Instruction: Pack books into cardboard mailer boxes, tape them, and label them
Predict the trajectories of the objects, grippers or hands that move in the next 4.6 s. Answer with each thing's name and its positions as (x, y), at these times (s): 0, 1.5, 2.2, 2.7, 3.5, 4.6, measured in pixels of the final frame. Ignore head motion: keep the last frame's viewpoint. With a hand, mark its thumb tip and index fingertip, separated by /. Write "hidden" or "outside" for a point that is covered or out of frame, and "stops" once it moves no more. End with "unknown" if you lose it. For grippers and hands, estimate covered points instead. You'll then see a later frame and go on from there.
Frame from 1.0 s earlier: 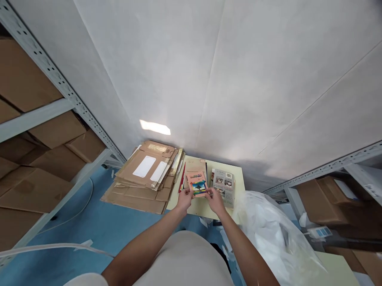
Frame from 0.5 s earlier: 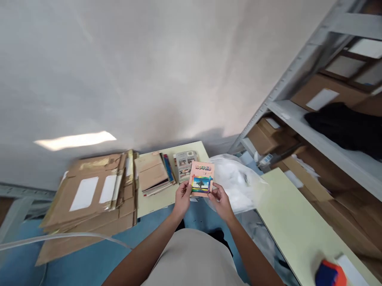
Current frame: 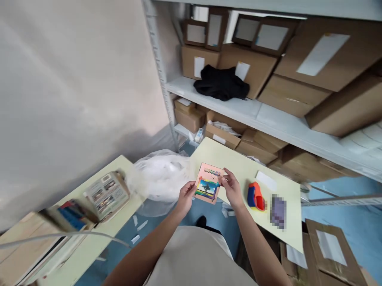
small pink book with tree cover: (208, 184) (242, 159) (248, 163) (242, 162) (223, 154) (211, 147)
left hand: (198, 186)/(200, 184) (233, 160)/(232, 163) (236, 164)/(235, 166) (231, 156)/(232, 162) (215, 156)/(217, 155) (204, 150)/(205, 147)
right hand: (223, 177)/(223, 170) (252, 154)/(251, 157) (261, 156)/(258, 153) (251, 156)/(248, 158) (227, 155)/(225, 158) (215, 151)/(215, 151)

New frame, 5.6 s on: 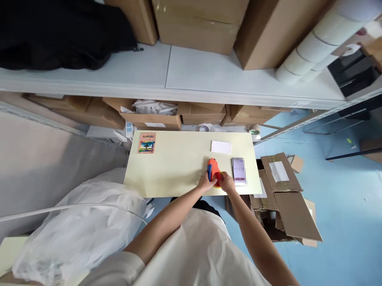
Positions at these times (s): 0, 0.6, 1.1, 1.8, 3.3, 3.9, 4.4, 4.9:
white foam wrapping sheet: hidden hidden hidden hidden (57, 240) (30, 235) (144, 191) (147, 190)
left hand: (216, 182)/(212, 174) (215, 179)/(212, 170) (216, 182)/(212, 172) (210, 186)/(207, 180) (88, 222)/(97, 211) (42, 206)/(47, 197) (106, 178)/(106, 176) unknown
right hand: (219, 178)/(220, 174) (221, 180)/(225, 174) (223, 181)/(226, 174) (224, 182)/(229, 172) (64, 226)/(67, 225) (125, 158)/(135, 144) (207, 153)/(208, 151) (202, 158)/(202, 155)

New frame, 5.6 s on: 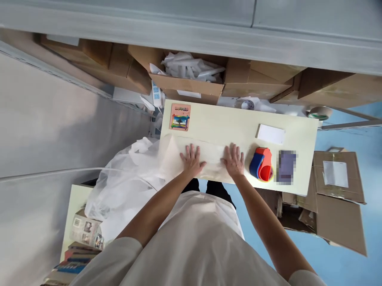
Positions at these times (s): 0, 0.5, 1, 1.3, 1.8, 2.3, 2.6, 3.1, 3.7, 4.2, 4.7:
small pink book with tree cover: (180, 117) (180, 117) (191, 122) (226, 149) (228, 158) (228, 158) (228, 160) (229, 160) (225, 159) (226, 160) (219, 155)
white foam wrapping sheet: (206, 159) (201, 157) (201, 157) (201, 157) (201, 157) (206, 155) (207, 155) (204, 159) (199, 156) stops
left hand: (205, 162)/(198, 147) (179, 129)/(168, 121) (182, 131)/(184, 124) (211, 158)/(213, 150) (222, 168)/(224, 157) (222, 169)/(224, 157) (221, 170)/(225, 158) (222, 159)/(231, 162) (220, 162)/(216, 157) (223, 158)/(227, 158) (215, 165)/(211, 157)
right hand: (223, 158)/(227, 147) (189, 135)/(189, 127) (194, 131)/(195, 127) (230, 158)/(233, 155) (234, 170)/(237, 164) (234, 166)/(237, 165) (234, 166)/(235, 165) (228, 174)/(225, 164) (229, 168)/(233, 161) (221, 168)/(227, 159) (221, 165)/(227, 157)

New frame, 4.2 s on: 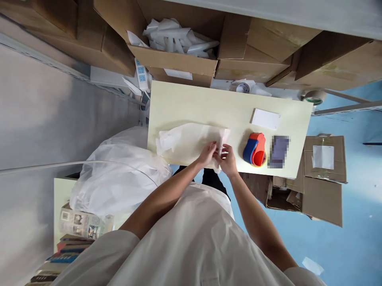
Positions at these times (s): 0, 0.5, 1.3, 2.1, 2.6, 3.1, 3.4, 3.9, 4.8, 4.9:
small pink book with tree cover: (220, 147) (212, 142) hidden hidden hidden hidden hidden hidden hidden hidden
white foam wrapping sheet: (194, 143) (192, 141) (200, 141) (195, 143) (192, 140) (197, 136) (193, 138) (171, 100) stops
left hand: (217, 145)/(221, 146) (209, 153)/(204, 144) (201, 144)/(198, 141) (181, 145)/(181, 134) (198, 152)/(196, 142) (193, 141)/(197, 139) (186, 144)/(182, 140) (167, 114)/(164, 109) (175, 200)/(175, 193) (165, 213)/(165, 206)
right hand: (215, 155)/(221, 146) (215, 153)/(221, 145) (210, 151)/(217, 143) (210, 151)/(216, 140) (208, 151)/(212, 144) (194, 149)/(200, 139) (197, 150)/(203, 141) (176, 118)/(180, 108) (191, 185)/(189, 176) (184, 195)/(182, 186)

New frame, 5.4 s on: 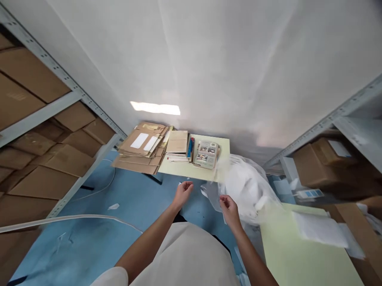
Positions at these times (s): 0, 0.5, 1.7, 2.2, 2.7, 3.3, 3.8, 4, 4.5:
cardboard mailer box with white labels: (143, 139) (143, 139) (137, 148) (124, 158) (195, 186) outside outside outside outside
left hand: (194, 186)/(193, 185) (145, 161)/(145, 161) (117, 156)/(118, 158) (90, 157)/(90, 160) (167, 166)/(169, 165) (304, 249)/(293, 221) (342, 271)/(335, 247) (337, 272)/(328, 251) (337, 273)/(330, 263)
right hand: (219, 200)/(218, 199) (150, 166)/(150, 165) (135, 159)/(139, 157) (146, 147)/(153, 140) (235, 201)/(240, 196) outside outside outside outside

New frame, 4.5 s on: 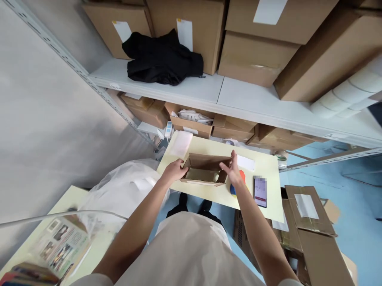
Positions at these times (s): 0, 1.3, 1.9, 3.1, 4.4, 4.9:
orange and blue tape dispenser: (238, 182) (238, 182) (238, 182) (238, 182) (239, 180) (225, 170)
cardboard mailer box with white labels: (206, 170) (205, 165) (207, 166) (198, 171) (206, 168) (200, 176)
left hand: (187, 167)/(185, 164) (187, 164)/(183, 145) (189, 165)/(191, 153) (186, 171)/(184, 158) (203, 178)/(206, 163) (200, 186)/(203, 171)
right hand: (221, 163)/(230, 151) (221, 175)/(237, 155) (223, 174)/(229, 163) unknown

